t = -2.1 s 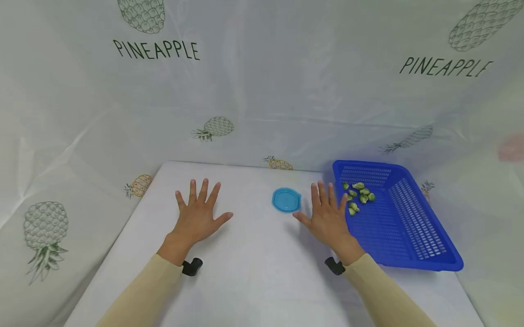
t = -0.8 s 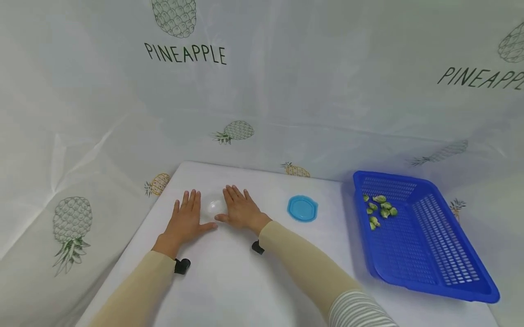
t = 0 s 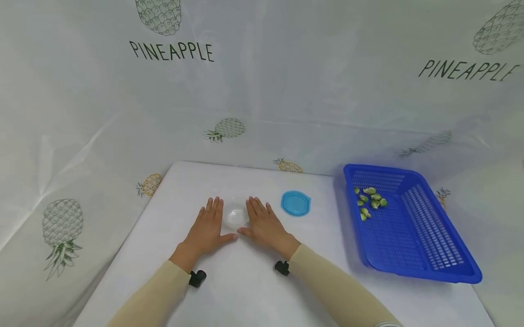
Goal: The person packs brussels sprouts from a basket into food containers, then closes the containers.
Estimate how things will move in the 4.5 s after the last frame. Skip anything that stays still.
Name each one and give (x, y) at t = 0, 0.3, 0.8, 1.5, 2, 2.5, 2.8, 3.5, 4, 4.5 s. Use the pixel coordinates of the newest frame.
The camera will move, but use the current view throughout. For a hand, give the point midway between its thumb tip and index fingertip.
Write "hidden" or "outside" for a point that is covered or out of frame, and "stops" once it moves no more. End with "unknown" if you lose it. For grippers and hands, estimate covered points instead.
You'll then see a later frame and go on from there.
clear plastic food container: (236, 214) (260, 225) (280, 232) stops
left hand: (228, 220) (253, 231) (273, 236) (270, 223) stops
right hand: (243, 217) (269, 230) (291, 236) (291, 237) (290, 235) (290, 235) (290, 236) (293, 231) (332, 200) (372, 187)

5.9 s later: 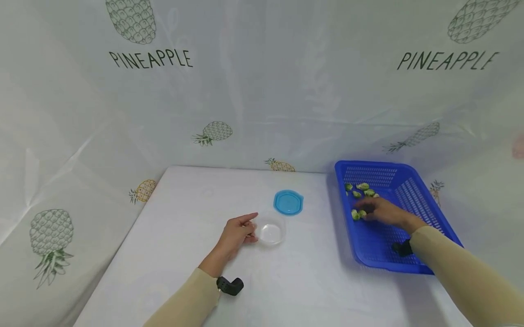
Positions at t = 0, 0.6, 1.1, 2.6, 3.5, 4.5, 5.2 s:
green brussels sprout: (362, 213) (362, 210) (367, 201) (361, 190) (320, 196) (270, 217) (265, 220)
right hand: (362, 215) (364, 213) (368, 204) (366, 192) (324, 198) (272, 219) (266, 222)

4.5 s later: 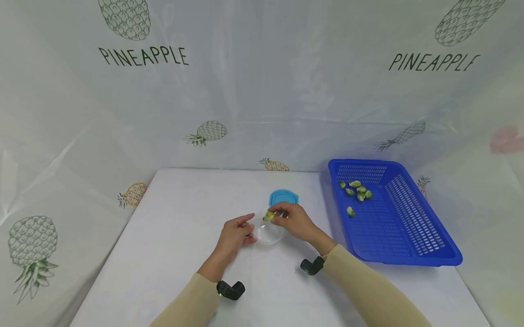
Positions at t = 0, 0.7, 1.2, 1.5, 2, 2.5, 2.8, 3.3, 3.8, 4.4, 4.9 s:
green brussels sprout: (269, 216) (264, 219) (261, 221) (260, 221) (261, 221) (261, 226) (261, 235) stops
right hand: (271, 218) (264, 221) (262, 223) (261, 224) (262, 223) (262, 222) (262, 220) (268, 214) (278, 206) (316, 192) (352, 188)

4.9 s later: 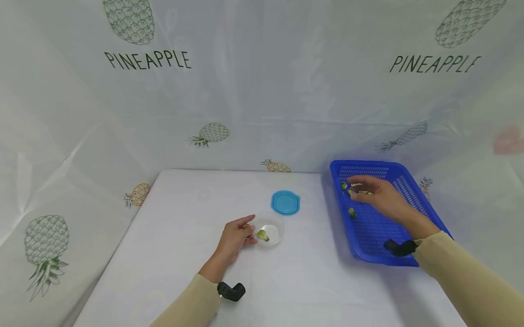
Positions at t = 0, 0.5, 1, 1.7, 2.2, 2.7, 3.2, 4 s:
green brussels sprout: (352, 213) (352, 213) (352, 213) (352, 213) (353, 211) (359, 194) (361, 189) (343, 187)
right hand: (353, 189) (357, 198) (356, 205) (356, 207) (354, 212) (362, 196) (366, 190) (349, 188)

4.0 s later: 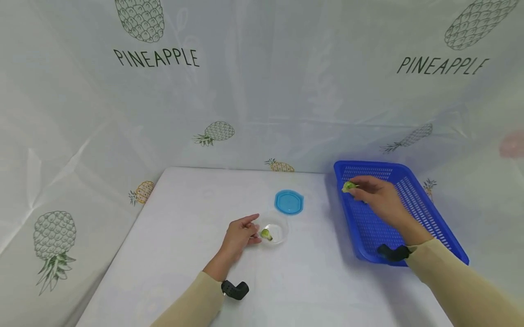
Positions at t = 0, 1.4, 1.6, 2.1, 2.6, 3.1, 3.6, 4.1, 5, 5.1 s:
green brussels sprout: (349, 187) (289, 206) (283, 209) (276, 214) (272, 217) (270, 218) (270, 227) stops
right hand: (354, 188) (293, 207) (286, 210) (278, 214) (273, 218) (271, 220) (271, 222) (273, 217) (297, 195) (302, 192)

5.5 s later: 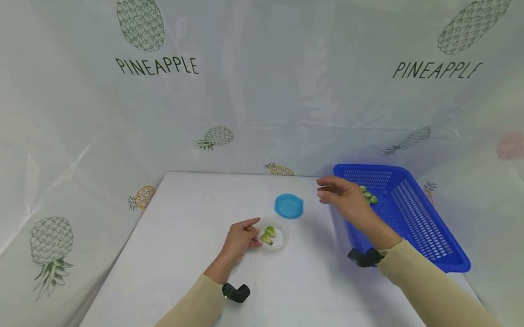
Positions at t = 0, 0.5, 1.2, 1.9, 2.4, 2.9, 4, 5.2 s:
green brussels sprout: (365, 201) (365, 201) (365, 201) (363, 202) (362, 202) (358, 210) (360, 196) (358, 191)
right hand: (321, 188) (354, 179) (363, 188) (364, 197) (365, 198) (359, 207) (362, 196) (362, 191)

